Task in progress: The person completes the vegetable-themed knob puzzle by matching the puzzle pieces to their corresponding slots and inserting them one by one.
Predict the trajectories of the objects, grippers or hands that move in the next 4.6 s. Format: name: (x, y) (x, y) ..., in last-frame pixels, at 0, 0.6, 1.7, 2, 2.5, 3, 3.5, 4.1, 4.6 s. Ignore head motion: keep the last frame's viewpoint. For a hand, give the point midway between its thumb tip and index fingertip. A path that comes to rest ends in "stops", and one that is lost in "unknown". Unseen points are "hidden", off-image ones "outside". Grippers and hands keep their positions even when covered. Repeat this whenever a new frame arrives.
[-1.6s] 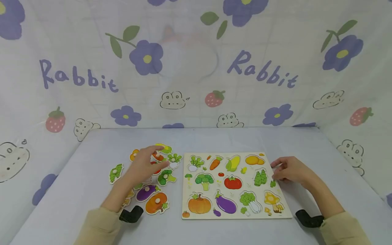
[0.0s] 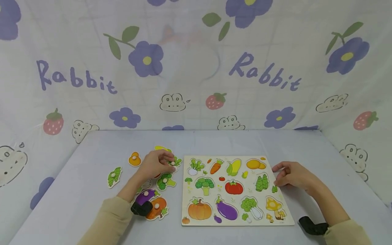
white radish puzzle piece: (175, 164) (175, 164) (175, 159) (180, 161) (189, 165) (195, 168) stops
left hand: (180, 159) (181, 159) (180, 154) (184, 155) (192, 158) (199, 161) stops

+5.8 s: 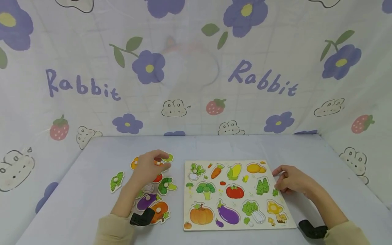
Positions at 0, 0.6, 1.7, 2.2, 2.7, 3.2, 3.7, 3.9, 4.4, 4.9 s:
orange carrot puzzle piece: (159, 163) (159, 163) (161, 166) (160, 165) (161, 158) (166, 157) (176, 158) (180, 159) (186, 162) (206, 172)
left hand: (176, 158) (168, 158) (166, 160) (165, 160) (165, 155) (170, 155) (179, 157) (182, 158) (188, 161) (207, 169)

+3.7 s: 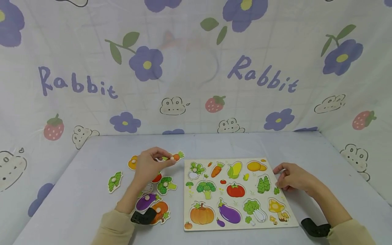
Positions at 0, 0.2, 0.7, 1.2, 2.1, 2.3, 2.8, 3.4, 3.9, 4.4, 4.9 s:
orange carrot puzzle piece: (176, 157) (179, 158) (186, 161) (207, 171) (216, 171) (217, 170) stops
left hand: (178, 155) (181, 157) (188, 160) (207, 168) (216, 167) stops

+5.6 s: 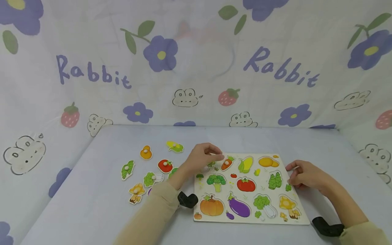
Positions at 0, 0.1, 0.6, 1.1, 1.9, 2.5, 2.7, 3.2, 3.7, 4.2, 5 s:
yellow corn puzzle piece: (175, 147) (175, 147) (175, 147) (175, 147) (176, 147) (176, 147) (176, 147) (177, 147) (177, 147) (177, 148) (184, 144)
left hand: (222, 153) (213, 148) (174, 144) (174, 141) (181, 141) (180, 143) (180, 142) (180, 143) (181, 143) (181, 143) (189, 140)

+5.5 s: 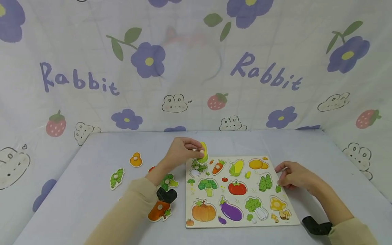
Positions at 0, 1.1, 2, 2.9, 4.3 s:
yellow corn puzzle piece: (203, 152) (234, 171) (237, 168) stops
left hand: (206, 149) (234, 164) (237, 162) (237, 162) (148, 147)

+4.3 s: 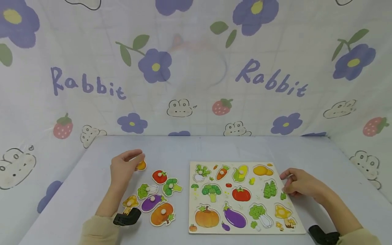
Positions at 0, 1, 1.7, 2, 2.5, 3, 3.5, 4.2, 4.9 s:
orange-brown potato puzzle piece: (140, 165) (140, 163) (141, 163) (142, 163) (142, 163) (142, 162) (142, 161) (141, 159) (151, 155)
left hand: (152, 150) (148, 156) (149, 158) (149, 158) (149, 158) (150, 157) (149, 156) (149, 154) (158, 151)

